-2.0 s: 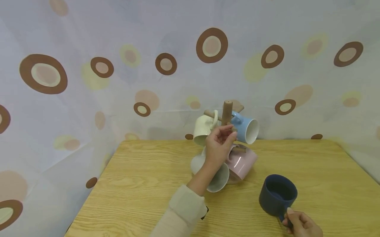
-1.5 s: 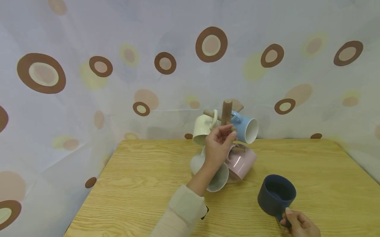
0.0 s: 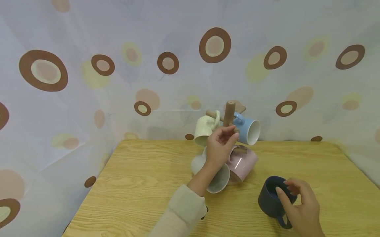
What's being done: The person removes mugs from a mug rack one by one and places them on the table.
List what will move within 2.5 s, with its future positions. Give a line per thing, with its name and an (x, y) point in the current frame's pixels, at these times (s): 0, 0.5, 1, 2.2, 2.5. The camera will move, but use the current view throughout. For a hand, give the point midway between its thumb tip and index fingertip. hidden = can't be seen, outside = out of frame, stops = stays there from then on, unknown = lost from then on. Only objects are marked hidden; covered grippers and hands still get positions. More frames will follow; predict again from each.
left hand: (239, 131) (240, 131) (239, 131) (215, 130) (208, 129)
right hand: (283, 181) (264, 138) (255, 113) (244, 108) (244, 108)

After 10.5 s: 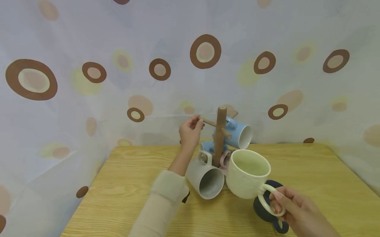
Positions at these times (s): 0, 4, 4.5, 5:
cream mug: (248, 174) hidden hidden (308, 198)

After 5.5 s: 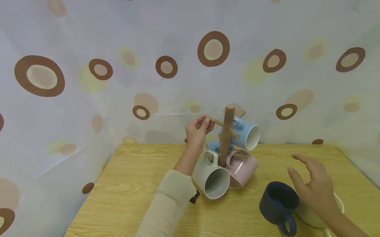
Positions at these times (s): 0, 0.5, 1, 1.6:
right hand: (291, 159) (265, 138) (249, 124) (243, 125)

